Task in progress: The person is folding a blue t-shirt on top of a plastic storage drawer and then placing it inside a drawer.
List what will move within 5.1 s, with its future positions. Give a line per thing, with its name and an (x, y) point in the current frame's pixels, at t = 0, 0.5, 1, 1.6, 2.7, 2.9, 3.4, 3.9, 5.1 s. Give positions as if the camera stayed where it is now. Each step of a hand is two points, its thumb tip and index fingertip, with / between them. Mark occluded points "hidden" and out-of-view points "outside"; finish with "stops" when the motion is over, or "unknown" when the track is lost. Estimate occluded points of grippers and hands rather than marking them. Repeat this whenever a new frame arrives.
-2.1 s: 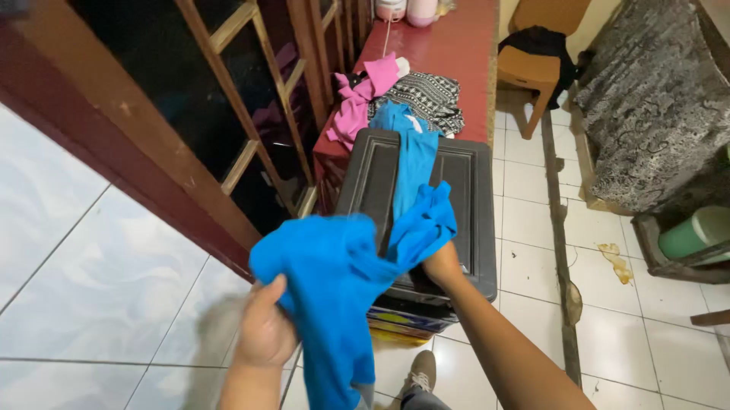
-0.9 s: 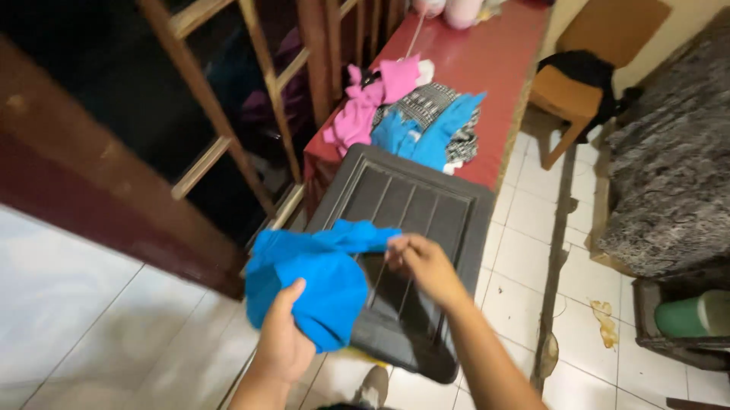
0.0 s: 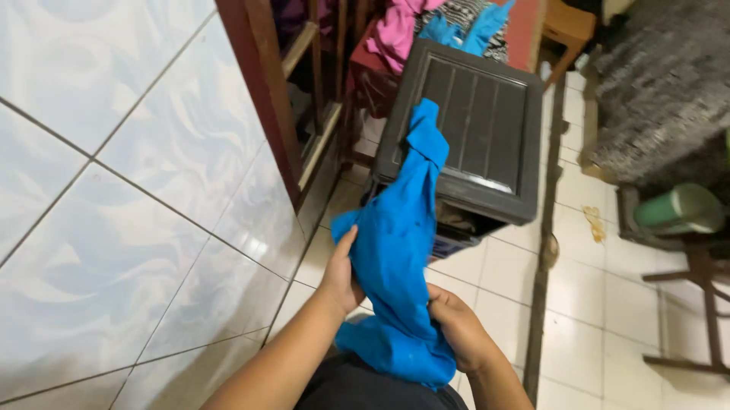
bright blue t-shirt with gray hem: (396, 256) (408, 303) (402, 279) (405, 289) (443, 288) (446, 297) (453, 305) (418, 304) (384, 257)
left hand: (349, 225)/(385, 228) (409, 301)/(422, 278) (346, 239)/(358, 217) (355, 216)/(336, 229) (361, 197)/(356, 204) (351, 195)/(353, 196) (450, 332)/(449, 302) (439, 286)/(443, 293) (323, 209)/(338, 219)
right hand: (422, 296)/(400, 289) (433, 314)/(435, 280) (480, 300)/(469, 281) (479, 303)/(493, 302) (514, 311)/(494, 312) (532, 308)/(514, 302) (493, 273)/(481, 284) (500, 269)/(484, 268) (536, 348)/(536, 339)

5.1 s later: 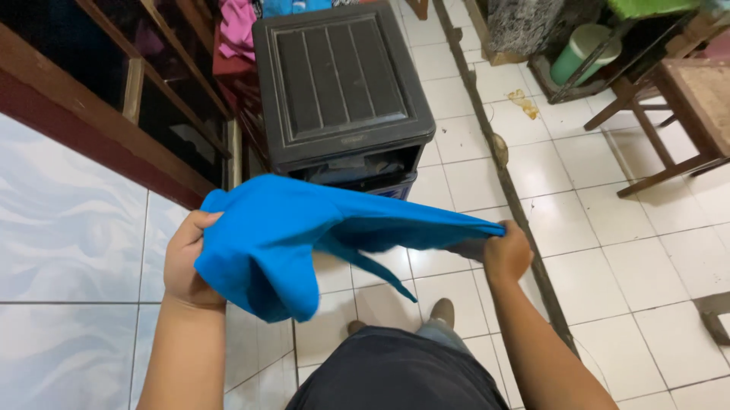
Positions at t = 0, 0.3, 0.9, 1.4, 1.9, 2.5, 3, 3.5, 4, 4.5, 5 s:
bright blue t-shirt with gray hem: (314, 228) (384, 213) (526, 121) outside (324, 76) (325, 94) (324, 107) (331, 100) (334, 111) (349, 131) (336, 113)
left hand: (213, 217)/(230, 218) (257, 184)/(286, 177) (416, 30)/(435, 32) outside (218, 174)/(235, 178) (198, 179)/(212, 183) (174, 199)/(173, 194) (183, 112)/(201, 117) (230, 143)/(207, 137) (243, 175)/(249, 182) (246, 170)/(259, 172)
right hand: (497, 235)/(495, 227) (583, 215)/(582, 211) (689, 53)/(677, 53) outside (447, 121)/(448, 115) (496, 153)/(500, 144) (518, 151)/(512, 153) (475, 104)/(467, 115) (468, 142)/(460, 149) (480, 144)/(477, 151) (435, 148)/(420, 163)

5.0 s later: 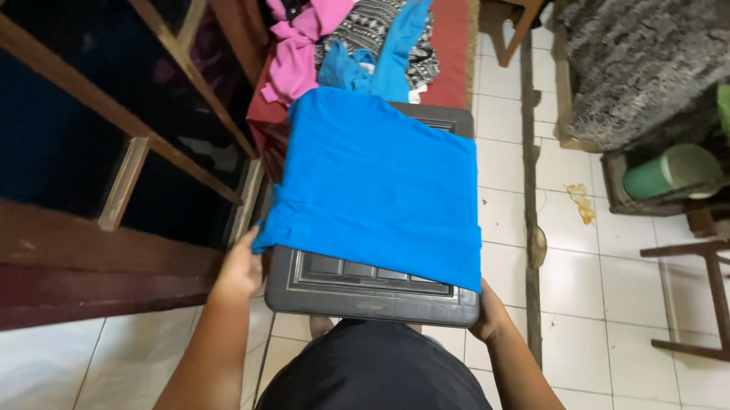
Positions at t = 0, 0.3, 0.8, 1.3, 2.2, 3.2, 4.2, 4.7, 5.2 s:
bright blue t-shirt with gray hem: (376, 191) (375, 192) (367, 196) (374, 222) (374, 196) (356, 191) (367, 208) (374, 206) (350, 200)
left hand: (260, 229)/(274, 230) (214, 216)/(218, 210) (191, 231)/(191, 220) (193, 285)/(196, 274) (242, 275)/(261, 279) (274, 234)/(285, 230) (273, 176)/(264, 150) (268, 249)/(279, 250) (232, 248)/(247, 249)
right hand: (476, 270)/(453, 275) (471, 271)/(449, 275) (526, 272)/(513, 261) (565, 277)/(573, 271) (282, 255)/(298, 236) (273, 238)/(281, 235) (320, 211)/(327, 233) (318, 164)/(317, 137) (384, 92)/(375, 92)

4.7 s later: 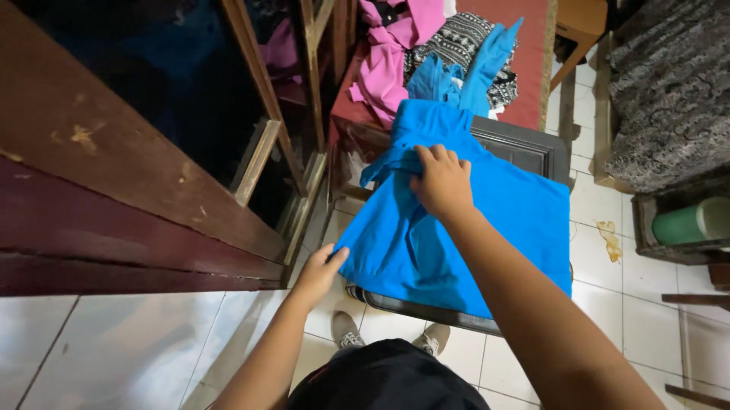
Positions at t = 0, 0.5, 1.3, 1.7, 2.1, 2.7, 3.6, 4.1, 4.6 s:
bright blue t-shirt with gray hem: (462, 228) (437, 217) (441, 219) (483, 236) (476, 232) (471, 224) (465, 227) (457, 223) (464, 229)
left hand: (346, 250)/(351, 253) (315, 243)/(323, 246) (311, 240)/(319, 248) (347, 221)/(342, 230) (318, 209)/(326, 207) (312, 251)/(317, 247) (330, 253)/(336, 255) (308, 243)/(316, 248) (285, 239)/(287, 238)
right hand: (414, 177)/(419, 151) (487, 119)/(475, 117) (520, 196)/(509, 195) (548, 297)/(546, 284) (552, 289)/(554, 288) (562, 314)/(562, 308) (525, 311)/(507, 329) (528, 320)/(516, 319) (599, 325)/(598, 325)

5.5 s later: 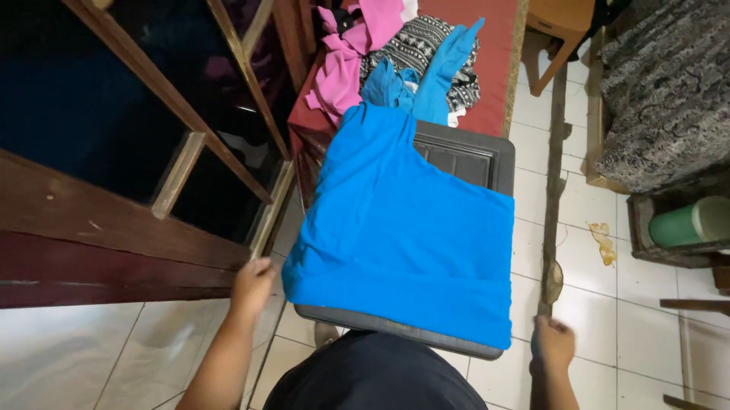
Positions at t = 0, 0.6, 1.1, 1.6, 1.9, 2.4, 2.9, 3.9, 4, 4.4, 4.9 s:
bright blue t-shirt with gray hem: (399, 233) (399, 233) (389, 232) (373, 234) (352, 278) (363, 276) (412, 245) (405, 241) (407, 240) (406, 236) (401, 240)
left hand: (274, 268)/(269, 261) (341, 232)/(331, 203) (370, 251)/(352, 211) (323, 222)/(291, 184) (287, 195)/(280, 174) (299, 338)/(306, 307) (323, 257)/(313, 233) (316, 255)/(302, 240) (310, 253)/(301, 247) (289, 255)/(283, 262) (368, 286)/(356, 244)
right hand: (539, 317)/(546, 321) (406, 176)/(399, 174) (382, 102)/(368, 108) (343, 66)/(326, 55) (263, 148)/(235, 137) (432, 322)/(415, 342) (513, 332)/(510, 338) (525, 308)/(515, 314) (521, 306)/(513, 309) (518, 307)/(515, 309) (495, 291)/(514, 268)

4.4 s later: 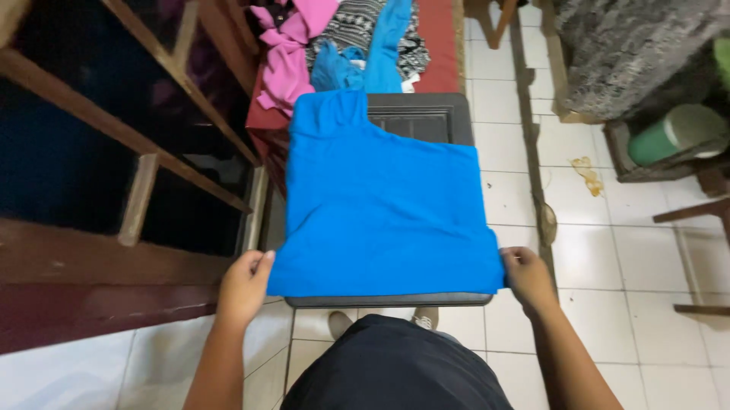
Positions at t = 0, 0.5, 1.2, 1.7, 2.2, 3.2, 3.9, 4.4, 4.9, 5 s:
bright blue t-shirt with gray hem: (383, 211) (381, 216) (381, 216) (388, 222) (385, 229) (387, 232) (382, 232) (389, 231) (393, 225) (393, 223)
left hand: (270, 254)/(268, 263) (350, 265)/(329, 228) (363, 193)/(356, 160) (408, 159)/(416, 136) (362, 164)/(362, 149) (306, 196)/(305, 190) (266, 240)/(260, 229) (298, 222)/(287, 201) (355, 195)/(352, 174) (369, 192)/(364, 173)
right hand: (504, 251)/(503, 254) (474, 240)/(489, 214) (483, 166)/(472, 148) (492, 175)/(496, 173) (520, 186)/(519, 183) (548, 191)/(552, 183) (547, 227)/(551, 229) (543, 209)/(553, 209) (484, 204)/(473, 188) (472, 201)/(458, 186)

